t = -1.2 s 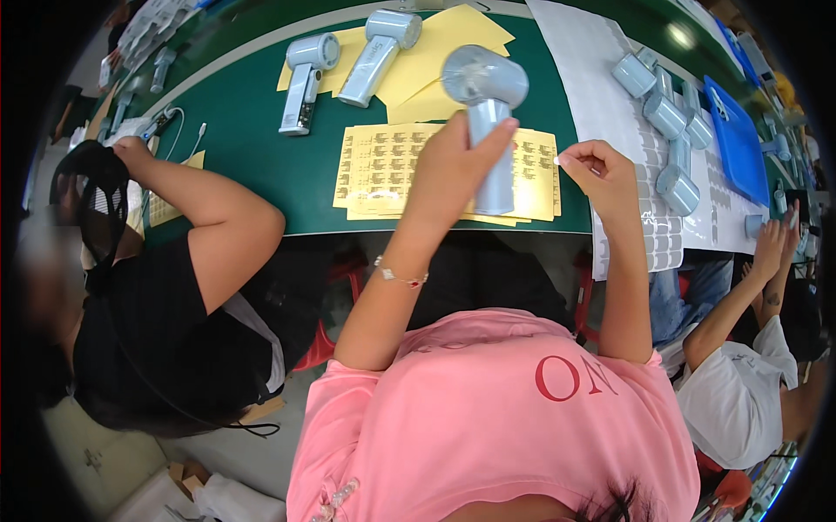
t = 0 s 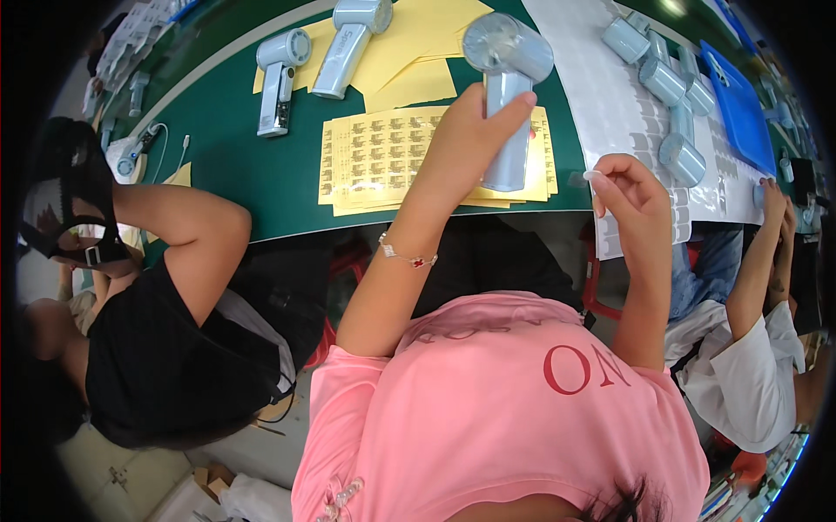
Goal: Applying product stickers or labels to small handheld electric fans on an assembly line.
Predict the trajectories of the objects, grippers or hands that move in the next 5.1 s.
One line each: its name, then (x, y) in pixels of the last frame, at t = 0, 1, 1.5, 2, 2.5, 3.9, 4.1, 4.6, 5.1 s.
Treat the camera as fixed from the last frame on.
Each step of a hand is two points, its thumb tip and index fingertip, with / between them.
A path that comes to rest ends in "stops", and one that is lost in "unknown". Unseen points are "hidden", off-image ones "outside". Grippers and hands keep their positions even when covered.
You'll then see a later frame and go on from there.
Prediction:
light blue handheld fan: (507, 97) (504, 136) (503, 139) (504, 144) (480, 143) (497, 100) (487, 120) (499, 121) (476, 113)
small clear printed label: (588, 175) (510, 233) (507, 235) (506, 238) (486, 247) hidden (492, 199) hidden hidden
left hand: (527, 88)/(517, 105) (451, 89)/(537, 114) (454, 91)/(538, 114) (455, 94)/(537, 118) (426, 105)/(517, 113) (514, 93)/(491, 121) (448, 79)/(518, 103) (460, 87)/(516, 108) (470, 99)/(469, 102)
right hand: (592, 178)/(594, 170) (530, 223)/(536, 218) (529, 224)/(534, 220) (524, 232)/(535, 223) (572, 205)/(600, 144) (634, 175)/(639, 165) (642, 202)/(643, 190) (641, 200)/(640, 183) (639, 193)/(635, 175)

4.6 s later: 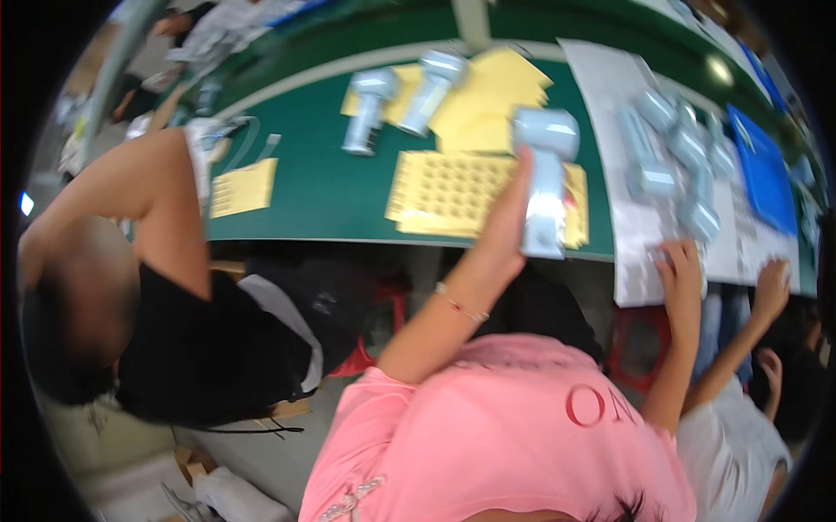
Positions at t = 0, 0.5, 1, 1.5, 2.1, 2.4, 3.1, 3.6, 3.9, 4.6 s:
light blue handheld fan: (545, 179) (528, 172) (522, 162) (500, 185) (505, 197) (506, 197) (511, 196) (514, 201) stops
gray translucent sticker: hidden hidden hidden (571, 282) (527, 259) (526, 260) (529, 257) (533, 258) (532, 259) (548, 251)
left hand: (518, 148)/(559, 170) (524, 159)/(523, 162) (536, 170)/(521, 165) (464, 142)/(522, 162) (480, 163)/(520, 170) (483, 163)/(521, 172) (488, 165)/(521, 169) (493, 171)/(527, 178) (494, 173)/(527, 180) (484, 174)/(523, 184)
right hand: (662, 262)/(662, 247) (662, 257)/(660, 241) (676, 262)/(680, 252) (585, 286)/(587, 273) (537, 265)/(540, 252) (538, 264)/(542, 251) (540, 263)/(545, 252) (546, 258)/(549, 251) (546, 259)/(552, 255) (543, 250)/(567, 226)

